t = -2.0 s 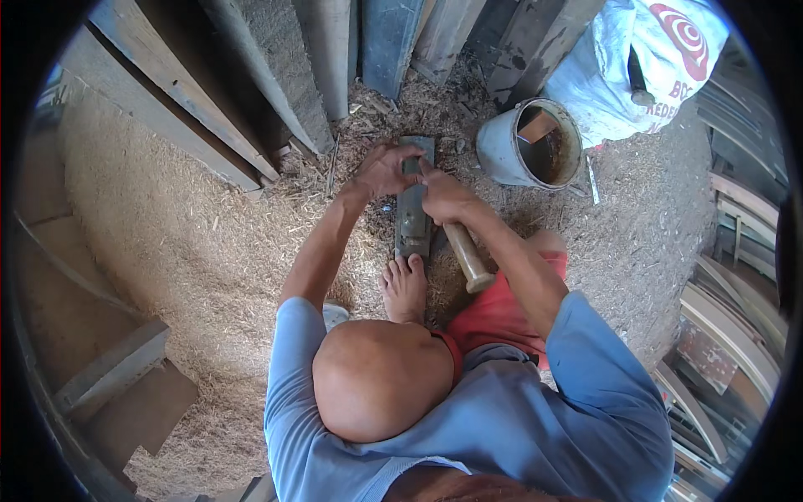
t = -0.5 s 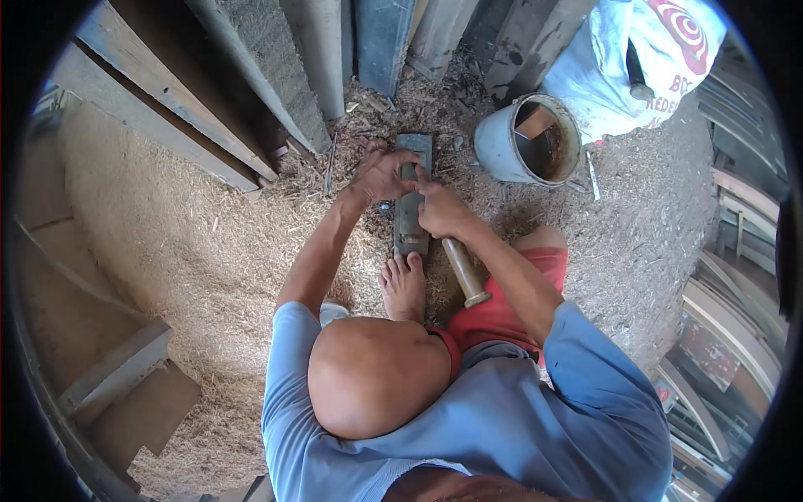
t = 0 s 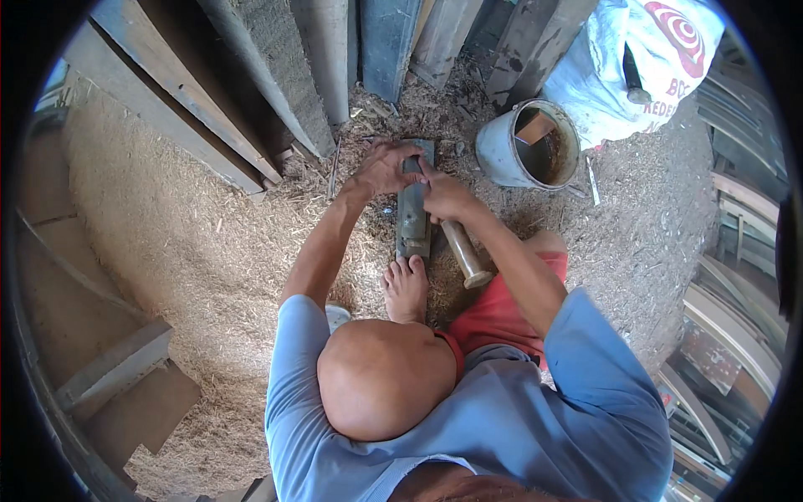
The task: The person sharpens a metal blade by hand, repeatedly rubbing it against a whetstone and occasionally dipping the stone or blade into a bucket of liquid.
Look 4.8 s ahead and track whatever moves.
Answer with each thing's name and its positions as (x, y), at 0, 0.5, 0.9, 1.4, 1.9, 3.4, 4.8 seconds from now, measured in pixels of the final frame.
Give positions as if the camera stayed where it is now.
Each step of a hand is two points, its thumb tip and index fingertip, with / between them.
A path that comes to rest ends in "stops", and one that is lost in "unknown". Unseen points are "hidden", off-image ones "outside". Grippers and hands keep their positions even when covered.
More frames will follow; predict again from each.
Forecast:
chisel with wooden handle: (448, 218) (450, 221) (442, 242) (442, 245) (447, 244) (447, 256) (453, 287)
left hand: (419, 184)/(418, 157) (423, 185)/(422, 159) (419, 193)/(423, 174) (417, 196)/(422, 175) (423, 201)/(426, 177) (423, 209)/(428, 186) (429, 232)/(433, 213)
right hand: (430, 204)/(425, 164) (430, 204)/(426, 166) (429, 229)/(432, 185) (428, 224)/(429, 182) (429, 230)/(433, 183) (434, 241)/(435, 198) (440, 263)/(441, 217)

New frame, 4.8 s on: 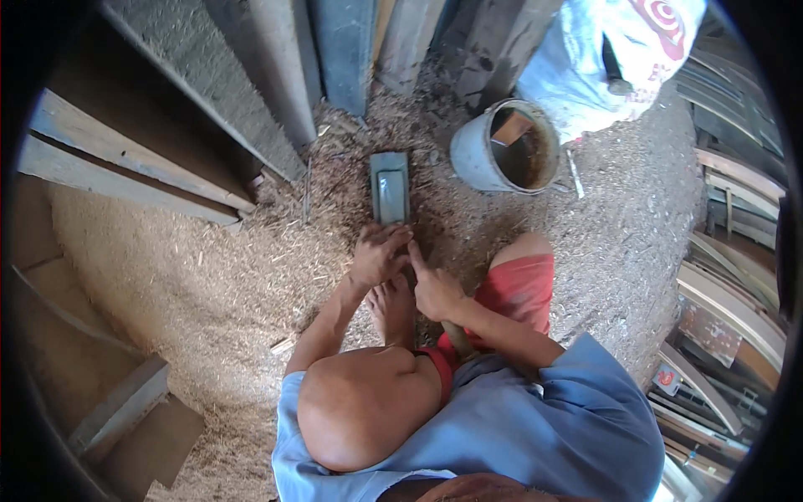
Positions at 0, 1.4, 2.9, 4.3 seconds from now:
chisel with wooden handle: (435, 300) (430, 249) (434, 249) (413, 263)
left hand: (404, 247)/(407, 228) (393, 215)/(394, 194) (401, 216)/(398, 193) (373, 210)/(378, 203)
right hand: (420, 277)/(415, 231) (403, 234)/(401, 194) (404, 237)/(400, 198) (400, 252)/(386, 248)

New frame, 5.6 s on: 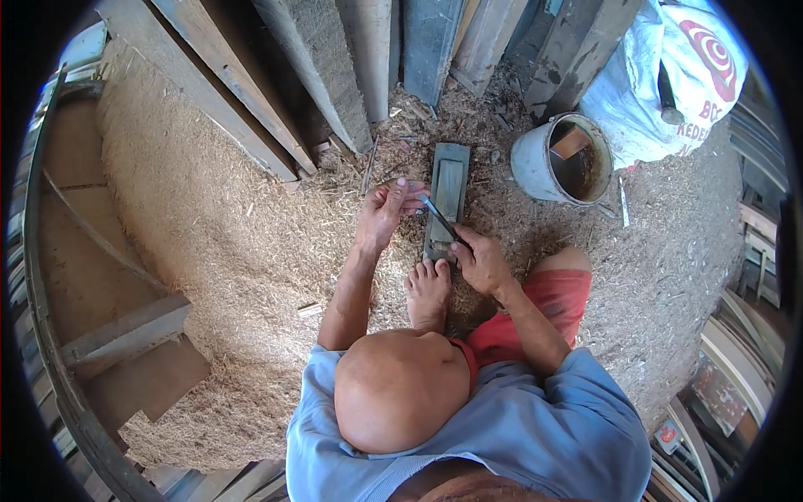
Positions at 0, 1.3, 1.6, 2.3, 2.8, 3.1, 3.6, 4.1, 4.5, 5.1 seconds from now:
chisel with wooden handle: (465, 247) (475, 257) (477, 265) (449, 241) (439, 245) (434, 248) (436, 248) (440, 252) (445, 244) (437, 250)
left hand: (403, 178)/(421, 185) (445, 215)/(462, 193) (446, 222)/(461, 201) (417, 195)/(417, 200) (405, 197)/(408, 189) (409, 201)/(409, 177) (410, 203)/(410, 178) (409, 205)/(410, 183) (407, 208)/(401, 196) (374, 204)/(392, 198)
right hand: (456, 244)/(452, 224) (466, 241)/(468, 200) (466, 245)/(466, 206) (444, 236)/(437, 213) (436, 238)/(422, 220) (432, 241)/(416, 231) (433, 240)/(417, 229) (433, 243)/(418, 228) (434, 240)/(425, 214) (426, 248)/(418, 220)

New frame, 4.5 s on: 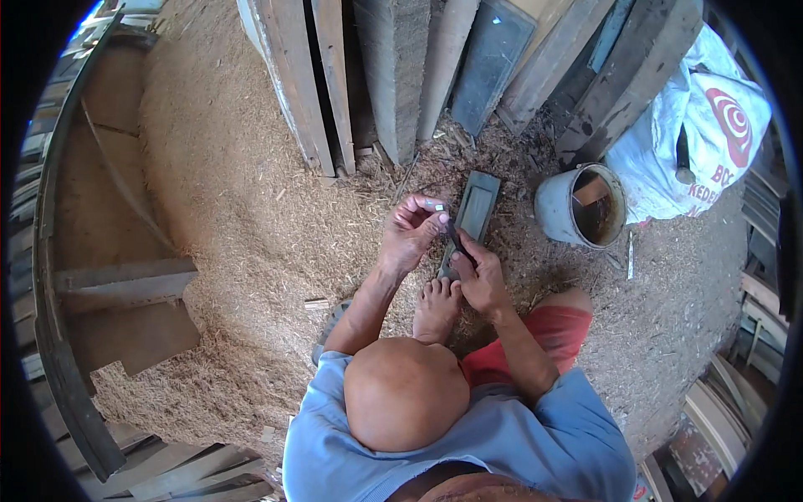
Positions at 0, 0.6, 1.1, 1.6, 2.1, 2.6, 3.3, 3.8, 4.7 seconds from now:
chisel with wooden handle: (469, 259) (463, 261) (461, 262) (461, 261) (457, 268) (474, 271) (488, 262) (481, 255) (485, 255)
left hand: (443, 218)/(440, 206) (417, 207)/(433, 205) (434, 233)/(436, 208) (433, 226)/(437, 200) (437, 216)/(435, 208) (449, 212)/(449, 204) (455, 227)/(462, 204) (472, 222)/(481, 203) (474, 216)/(485, 193)
right hand: (459, 254)/(455, 229) (452, 259)/(448, 232) (452, 264)/(447, 236) (454, 263)/(447, 235) (458, 278)/(458, 245) (476, 279)/(470, 248) (485, 255)/(488, 224) (477, 242)/(487, 209) (477, 241)/(490, 205)

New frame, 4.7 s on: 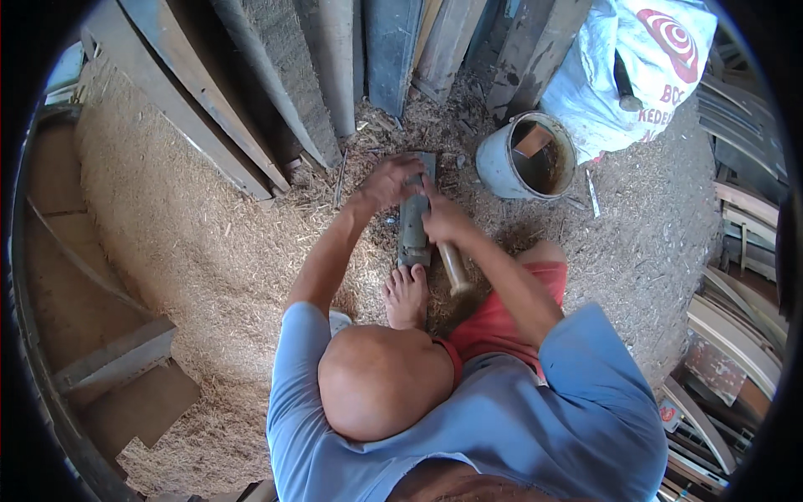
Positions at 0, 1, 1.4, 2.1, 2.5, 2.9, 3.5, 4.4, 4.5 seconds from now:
chisel with wooden handle: (440, 232) (440, 233) (444, 248) (452, 253) (444, 233) (447, 251) (445, 235) (433, 247) (432, 251)
left hand: (419, 197)/(425, 170) (419, 194)/(422, 168) (422, 203)/(425, 181) (424, 210)/(426, 185) (420, 194)/(421, 168) (423, 206)/(426, 183) (419, 195)/(422, 170) (409, 198)/(415, 190) (405, 198)/(410, 189)
right hand: (428, 221)/(432, 182) (428, 221)/(430, 183) (432, 230)/(431, 190) (435, 234)/(434, 194) (433, 221)/(431, 181) (432, 238)/(435, 195) (430, 226)/(433, 181) (423, 240)/(418, 245) (419, 249)/(414, 254)

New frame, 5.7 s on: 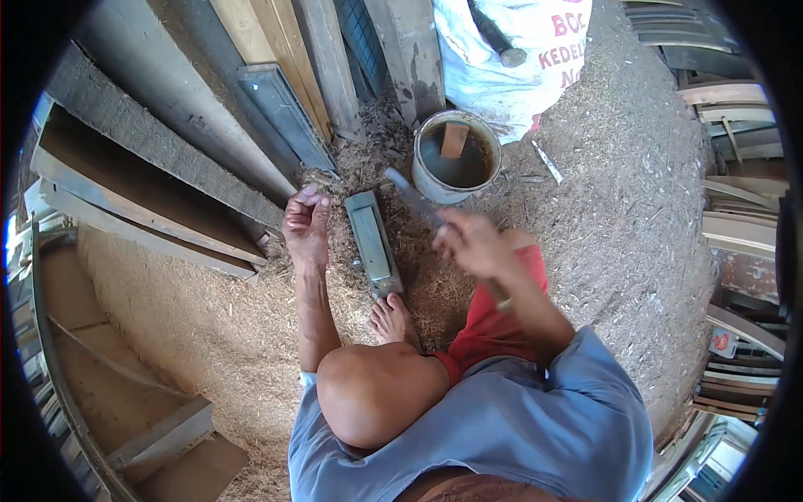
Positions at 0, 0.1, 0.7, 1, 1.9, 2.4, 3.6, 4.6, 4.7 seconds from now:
chisel with wooden handle: (452, 236) (484, 186) (492, 160) (490, 161) (417, 259) (403, 276) (415, 276) (402, 257) (429, 299)
left hand: (325, 199)/(317, 187) (332, 203)/(323, 191) (321, 244)/(322, 238) (338, 239)/(335, 231) (339, 240)/(342, 235) (348, 256)/(336, 234) (371, 247)/(365, 229) (373, 231)/(368, 211) (396, 263)/(389, 243)
right hand: (444, 232)/(435, 218) (479, 193)/(471, 182) (472, 157)/(477, 162) (482, 166)/(481, 159) (413, 262)/(406, 249) (401, 279)/(390, 271) (402, 267)/(390, 241) (385, 247)/(379, 218) (407, 279)/(395, 247)

